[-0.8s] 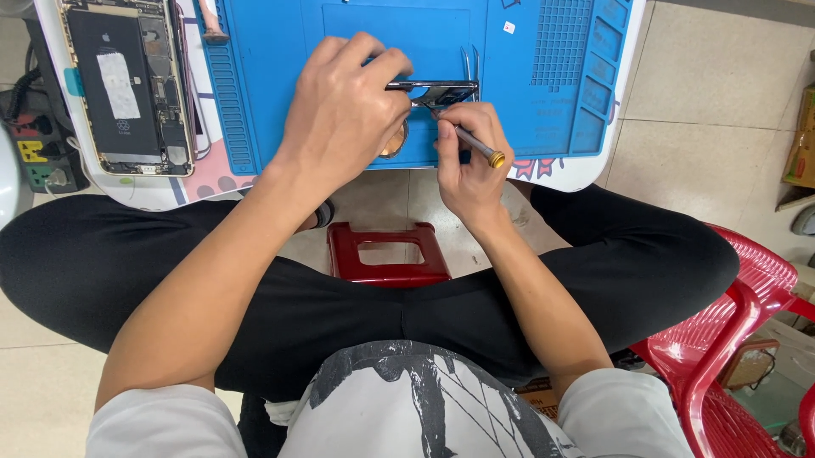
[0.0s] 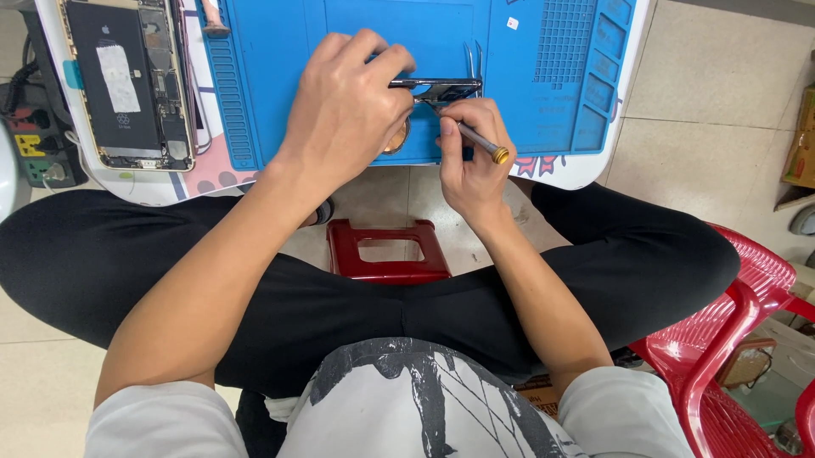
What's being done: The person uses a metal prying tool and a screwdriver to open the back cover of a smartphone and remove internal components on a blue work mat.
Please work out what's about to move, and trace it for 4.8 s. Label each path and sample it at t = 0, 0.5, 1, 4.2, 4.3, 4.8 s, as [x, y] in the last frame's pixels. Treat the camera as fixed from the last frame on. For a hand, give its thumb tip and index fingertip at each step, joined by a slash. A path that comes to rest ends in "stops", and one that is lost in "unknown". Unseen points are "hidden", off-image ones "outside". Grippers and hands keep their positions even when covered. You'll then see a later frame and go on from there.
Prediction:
silver screwdriver with gold cap: [470, 134] [475, 134] [484, 145] hidden hidden hidden
curved metal tweezers: [476, 73] [476, 73] [476, 73] [476, 73] [476, 73] [489, 98]
left hand: [386, 88]/[389, 115] [383, 97]/[387, 119] [400, 80]/[392, 103] [408, 115]/[396, 119] stops
right hand: [451, 118]/[444, 117] [456, 120]/[449, 117] [462, 150]/[456, 135] [650, 211]/[594, 215] [517, 134]/[515, 135] [492, 112]/[495, 110]

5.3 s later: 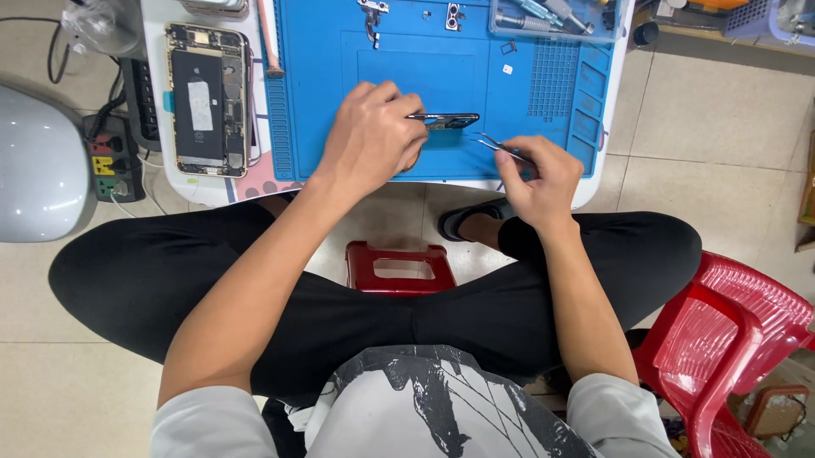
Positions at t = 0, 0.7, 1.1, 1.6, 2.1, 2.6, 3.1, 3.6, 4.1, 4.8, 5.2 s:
curved metal tweezers: [504, 149] [470, 142] [473, 142] [477, 151] [463, 147] [458, 170] [447, 149] stops
left hand: [418, 128]/[412, 145] [404, 127]/[407, 140] [403, 129]/[408, 144] [415, 127]/[413, 133] [412, 117]/[413, 136] [412, 116]/[404, 135] stops
right hand: [502, 150]/[504, 151] [473, 140]/[467, 139] [476, 140]/[469, 140] [476, 150]/[470, 138] [469, 148]/[464, 145] [453, 168]/[454, 166] [456, 148]/[451, 142] stops

